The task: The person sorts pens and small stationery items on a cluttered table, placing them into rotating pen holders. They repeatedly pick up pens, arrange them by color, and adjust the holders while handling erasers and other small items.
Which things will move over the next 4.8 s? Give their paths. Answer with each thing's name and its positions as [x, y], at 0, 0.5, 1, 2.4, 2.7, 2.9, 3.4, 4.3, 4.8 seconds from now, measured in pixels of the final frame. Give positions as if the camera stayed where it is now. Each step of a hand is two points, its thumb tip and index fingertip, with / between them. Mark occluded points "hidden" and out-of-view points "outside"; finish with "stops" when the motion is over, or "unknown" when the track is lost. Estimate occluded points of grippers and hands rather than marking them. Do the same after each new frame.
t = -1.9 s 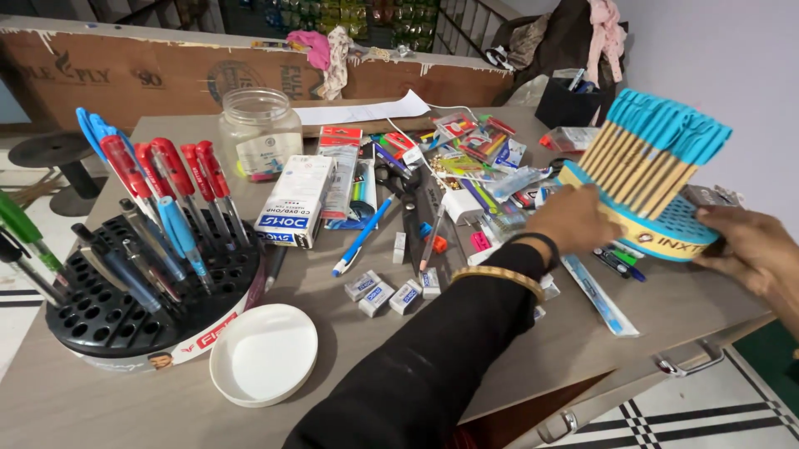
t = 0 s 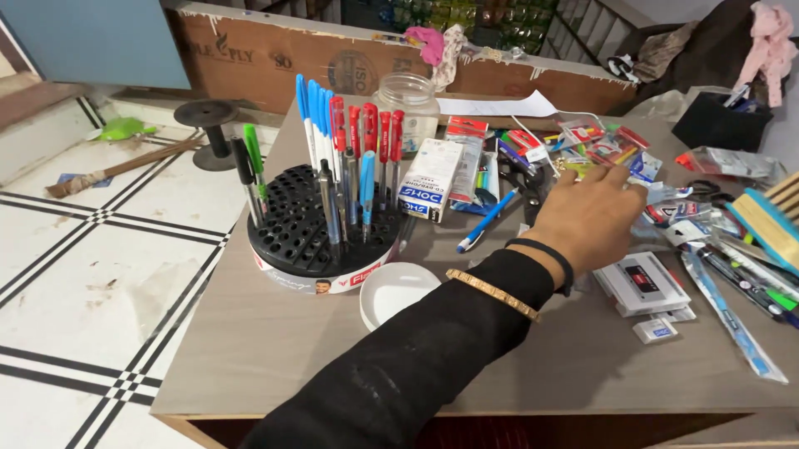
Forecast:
round white jar lid: [402, 299] [402, 299] [402, 299] [402, 299] [313, 387] [280, 392] [269, 381] [324, 332] [324, 332]
left hand: [616, 230]/[633, 204] [581, 228]/[595, 200] [573, 221]/[584, 195] [555, 211]/[590, 177] [392, 173]/[397, 145] [294, 150]/[301, 135] [286, 150]/[260, 104] [248, 93]/[277, 108] [267, 115]/[291, 128]

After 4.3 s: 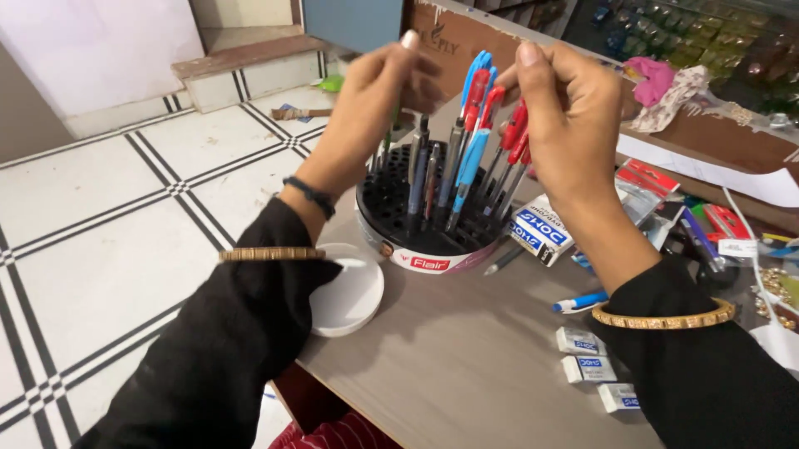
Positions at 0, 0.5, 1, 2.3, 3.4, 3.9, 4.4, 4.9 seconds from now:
gray and white mechanical pencil: [509, 256] [509, 256] [509, 256] [531, 107] [522, 122] [500, 148] [559, 166] [534, 213]
left hand: [400, 45]/[424, 73] [407, 72]/[426, 95] [418, 78]/[423, 89] [424, 45]/[423, 61] [479, 136]/[489, 142] [487, 129]/[478, 141] [484, 131]/[491, 141] [498, 130]/[512, 147]
right hand: [523, 53]/[504, 89] [593, 93]/[578, 96] [532, 268]/[521, 250] [537, 121]/[537, 100] [488, 185]/[482, 194] [471, 198]/[473, 209] [553, 210]/[551, 208] [559, 209]/[551, 195]

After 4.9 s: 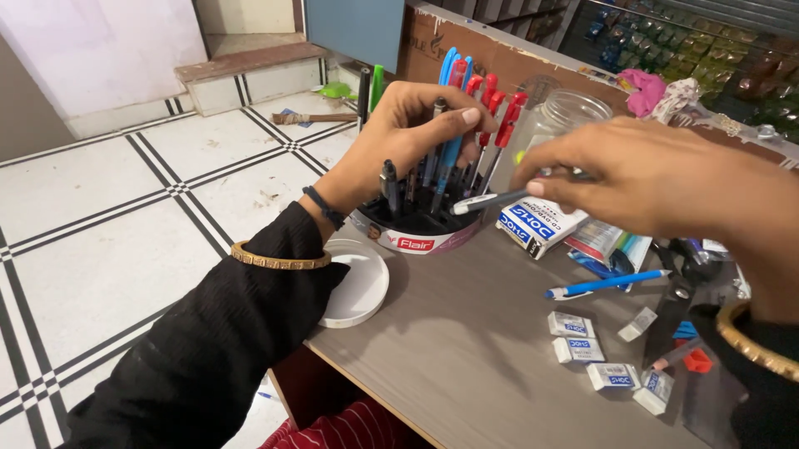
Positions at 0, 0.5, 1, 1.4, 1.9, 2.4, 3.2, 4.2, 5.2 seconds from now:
gray and white mechanical pencil: [512, 196] [477, 204] [544, 103] [509, 119] [494, 136] [488, 154] [476, 173] [459, 174] [459, 174]
blue and white mechanical pencil: [608, 284] [608, 284] [608, 284] [608, 284] [608, 284] [608, 284] [608, 284] [565, 280] [514, 161]
left hand: [474, 115]/[488, 132] [475, 123]/[492, 132] [480, 134]/[501, 140] [487, 150]/[496, 149] [472, 115]/[493, 133] [461, 94]/[476, 125] [452, 89]/[465, 102] [451, 91]/[466, 99] [475, 135]/[488, 117]
right hand: [533, 191]/[528, 180] [487, 192]/[475, 162] [552, 78]/[554, 72] [544, 91]/[549, 38] [525, 157]/[539, 130] [492, 158]/[486, 148] [488, 145]/[499, 131] [582, 282]/[571, 269] [538, 136]/[538, 99]

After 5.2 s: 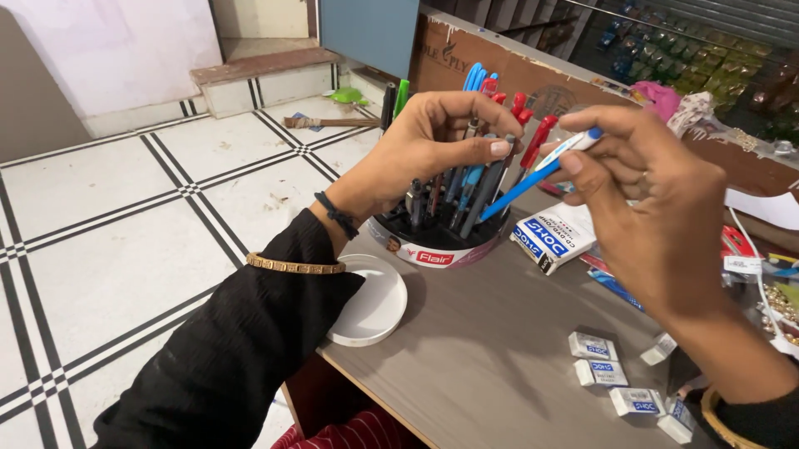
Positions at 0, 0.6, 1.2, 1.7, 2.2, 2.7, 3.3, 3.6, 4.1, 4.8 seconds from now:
blue and white mechanical pencil: [538, 176] [513, 184] [500, 173] stops
purple and white mechanical pencil: hidden [709, 250] [709, 250] [709, 250] [709, 250] [709, 250] [709, 250] [707, 241] outside [708, 147]
black and lilac pen: hidden hidden hidden hidden hidden hidden hidden hidden outside [640, 158]
left hand: [501, 149]/[514, 132] [503, 148]/[520, 129] [477, 63]/[497, 79] [599, 39]/[593, 38] [654, 81]/[652, 74] [621, 241]/[647, 239] [605, 283]/[620, 274] [602, 283]/[617, 273] [647, 254]/[655, 245] [656, 166]/[663, 166]
right hand: [567, 153]/[568, 117] [542, 178]/[541, 103] [661, 165]/[648, 156] [640, 189]/[642, 177] [632, 196]/[638, 187] [676, 210]/[670, 200] [689, 250]/[700, 237] [683, 251]/[693, 237] [796, 166]/[777, 144] [666, 156]/[651, 133]

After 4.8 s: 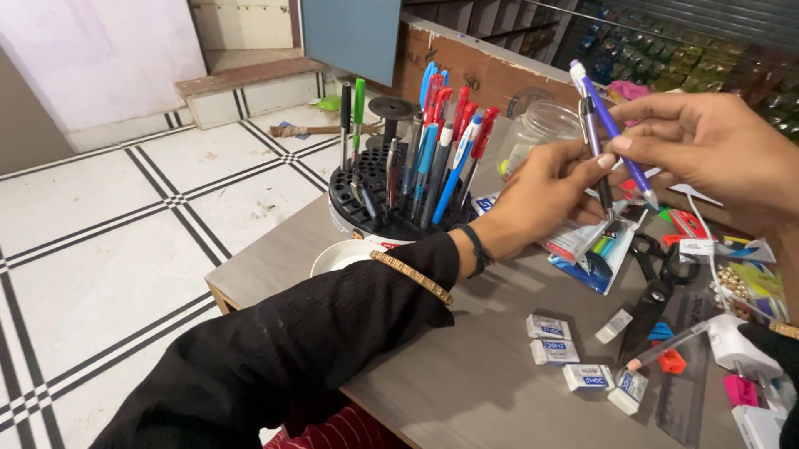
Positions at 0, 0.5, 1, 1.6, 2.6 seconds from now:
purple and white mechanical pencil: [613, 132] [690, 101] [710, 142] [702, 181] [650, 183]
black and lilac pen: [595, 152] [585, 148] [570, 168] [523, 176] [279, 154]
left hand: [609, 159]/[619, 159] [598, 167]/[584, 159] [570, 190]/[558, 177] [525, 240]/[507, 224] [322, 178]/[308, 158]
right hand: [619, 148]/[606, 128] [606, 146]/[600, 134] [585, 168]/[582, 152] [569, 160]/[566, 156] [542, 182]/[545, 160]

